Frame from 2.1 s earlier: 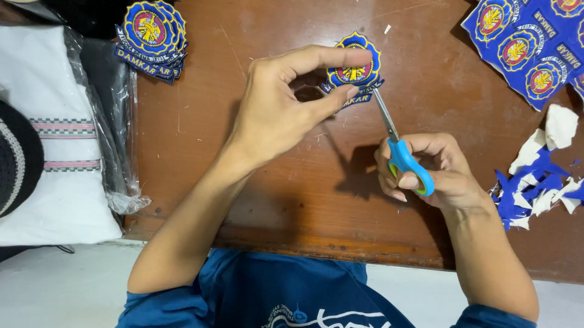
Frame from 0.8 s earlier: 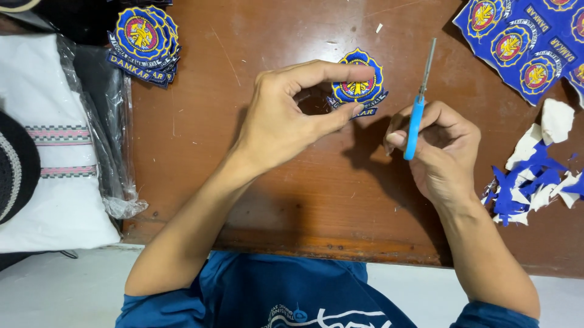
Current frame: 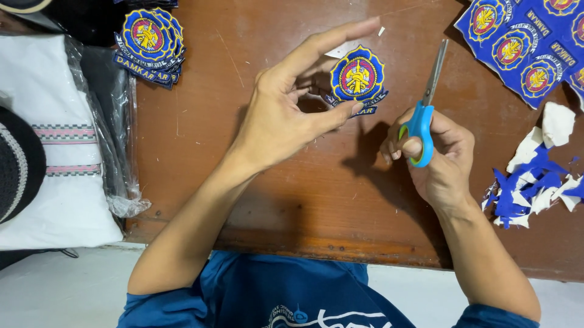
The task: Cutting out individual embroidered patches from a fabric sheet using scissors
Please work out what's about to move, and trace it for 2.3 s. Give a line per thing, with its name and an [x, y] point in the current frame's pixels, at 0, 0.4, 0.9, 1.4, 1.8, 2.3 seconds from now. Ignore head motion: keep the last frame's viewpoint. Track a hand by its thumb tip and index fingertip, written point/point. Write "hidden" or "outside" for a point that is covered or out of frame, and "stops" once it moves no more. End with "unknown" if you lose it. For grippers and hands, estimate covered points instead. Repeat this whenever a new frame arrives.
blue-handled scissors: [424, 111] [433, 101] [425, 107] [429, 106] [412, 114] [431, 89]
single embroidered patch: [357, 79] [363, 85] [390, 130] [393, 129] [375, 135] [160, 37]
left hand: [364, 109]/[367, 30] [365, 114]/[364, 28] [382, 149]/[392, 93] [378, 117]/[392, 99] [378, 111]/[378, 120] [152, 10]/outside
right hand: [406, 145]/[402, 149] [412, 131]/[404, 130] [394, 133]/[431, 141] [398, 131]/[434, 140] [384, 139]/[422, 145] [400, 111]/[426, 126]

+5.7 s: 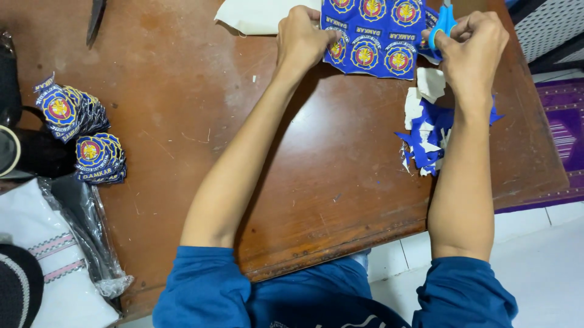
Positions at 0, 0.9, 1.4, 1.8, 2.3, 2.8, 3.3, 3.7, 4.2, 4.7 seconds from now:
blue-handled scissors: [445, 16] [439, 17] [451, 18] [393, 129] [331, 179] [315, 186] [356, 154] [317, 102] [310, 96] [313, 177]
blue six-patch fabric sheet: [372, 32] hidden hidden hidden [413, 34] [402, 42] stops
blue five-patch fabric strip: [427, 32] [381, 21] [362, 17] [344, 77] [326, 108] [317, 119] [265, 84] [265, 94] [258, 99] [236, 116]
cream backing cloth: [260, 14] [289, 14] [294, 16] [297, 57] [281, 40] [279, 42] [318, 79] [311, 87] [312, 79] [306, 82]
right hand: [440, 35]/[455, 45] [435, 40]/[455, 40] [441, 44]/[467, 44] [377, 144]/[395, 156] [324, 194]/[341, 204] [310, 203]/[329, 210] [333, 167]/[354, 178] [305, 121]/[332, 131] [308, 116]/[327, 121] [307, 194]/[325, 214]

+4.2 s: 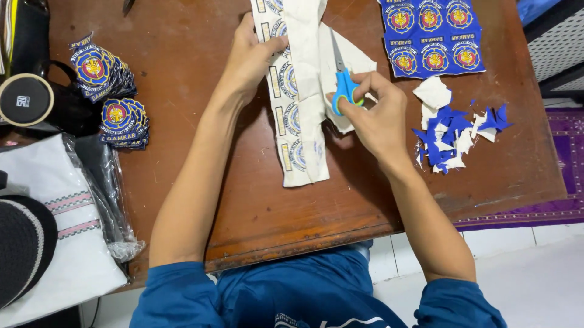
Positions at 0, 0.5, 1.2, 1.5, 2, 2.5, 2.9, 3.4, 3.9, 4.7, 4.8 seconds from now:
blue-handled scissors: [343, 79] [335, 158] [343, 141] [372, 123] [426, 91] [414, 80] [427, 81] [362, 215] [365, 200] [358, 194] [358, 192]
blue five-patch fabric strip: [287, 80] [264, 95] [270, 98] [403, 76] [316, 93] [303, 97] [297, 93] [308, 89] stops
cream backing cloth: [339, 68] [330, 73] [326, 77] [414, 19] [369, 122] [369, 118] [359, 104] [365, 105] [375, 105] [370, 105] [369, 106]
left hand: [285, 41]/[278, 19] [248, 55]/[234, 49] [284, 85]/[256, 41] [334, 70]/[389, 56] [294, 96]/[326, 61] [318, 111]/[305, 103] [301, 96]/[294, 93] [324, 123]/[297, 82] [335, 146]/[308, 95] [335, 155]/[306, 99] [334, 157]/[307, 103]
right hand: [338, 99]/[357, 104] [329, 175]/[343, 196] [341, 155]/[346, 175] [476, 91]/[419, 51] [395, 116]/[413, 111] [385, 105]/[419, 87] [404, 101]/[436, 99] [356, 229]/[360, 251] [363, 212]/[355, 229] [355, 207]/[357, 220] [354, 203]/[356, 219]

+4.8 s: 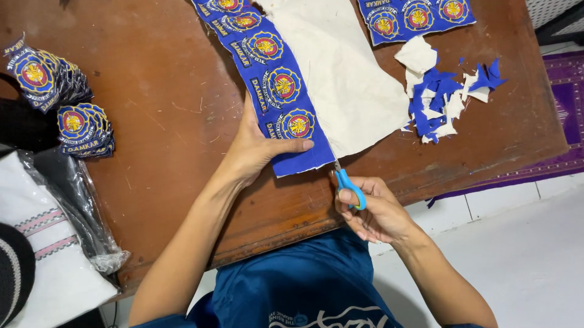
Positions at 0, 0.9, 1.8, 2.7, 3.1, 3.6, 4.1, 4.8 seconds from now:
blue-handled scissors: [342, 177] [334, 172] [336, 165] [334, 160] [334, 159] [334, 153] [328, 149] [326, 141]
blue five-patch fabric strip: [272, 68] [267, 81] [274, 84] [273, 82] [277, 84] [282, 88] [282, 101] [284, 112]
cream backing cloth: [342, 82] [337, 86] [342, 87] [342, 85] [345, 88] [348, 89] [345, 94] [348, 97]
left hand: [310, 144]/[275, 86] [309, 164]/[277, 105] [314, 173]/[285, 115] [313, 172]/[285, 115] [314, 177]/[290, 119] [316, 184]/[297, 124] [316, 201]/[299, 135] [314, 214]/[302, 148]
right hand: [339, 189]/[342, 205] [331, 180]/[332, 203] [335, 173]/[330, 198] [329, 166]/[327, 191] [326, 169]/[333, 184] [326, 161]/[335, 179] [319, 155]/[321, 178] [322, 146]/[320, 173]

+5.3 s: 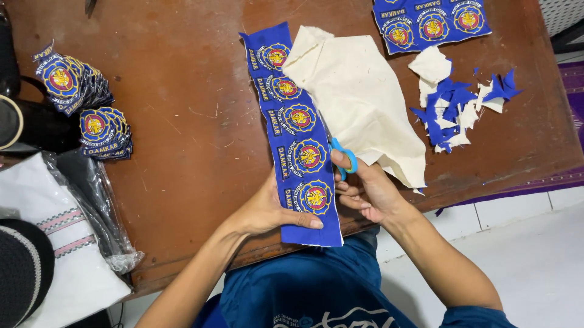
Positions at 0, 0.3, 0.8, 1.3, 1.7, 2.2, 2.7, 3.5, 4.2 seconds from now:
blue-handled scissors: [335, 145] [338, 148] [343, 156] [343, 158] [344, 156] [344, 155] [344, 153] [341, 148] [342, 146]
blue five-patch fabric strip: [296, 126] [297, 128] [299, 129] [298, 133] [300, 142] [302, 147] [304, 153] [309, 154] [309, 161]
cream backing cloth: [362, 105] [358, 108] [355, 106] [359, 111] [364, 113] [368, 114] [369, 115] [370, 112] [374, 114]
left hand: [320, 226]/[311, 161] [292, 127]/[299, 134] [314, 117]/[303, 110] [315, 125]/[306, 114] [320, 136]/[311, 119] [319, 143]/[310, 121] [318, 149]/[313, 125] [322, 150]/[318, 124] [326, 157]/[323, 129]
right hand: [333, 151]/[335, 177] [334, 157]/[336, 181] [333, 168]/[343, 177] [335, 178]/[346, 179] [336, 178]/[346, 178] [338, 177]/[348, 175] [340, 176]/[349, 169] [333, 162]/[329, 157] [333, 157]/[329, 158]

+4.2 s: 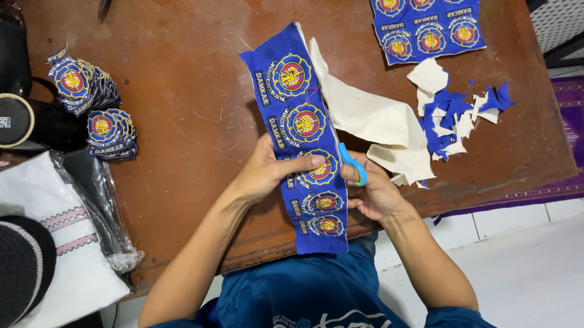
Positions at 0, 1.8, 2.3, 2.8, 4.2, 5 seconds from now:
blue-handled scissors: [343, 151] outside hidden hidden [315, 65] [316, 110]
blue five-patch fabric strip: [311, 165] [218, 117] [242, 111] [235, 100] [267, 167] [243, 174]
cream backing cloth: [374, 120] [440, 69] [378, 20] outside stops
left hand: [328, 162]/[325, 135] [209, 104]/[205, 89] [236, 94]/[227, 86] [222, 92]/[210, 85] [266, 122]/[252, 90] [251, 144]/[242, 82]
right hand: [334, 162]/[330, 163] outside/[554, 6] unknown

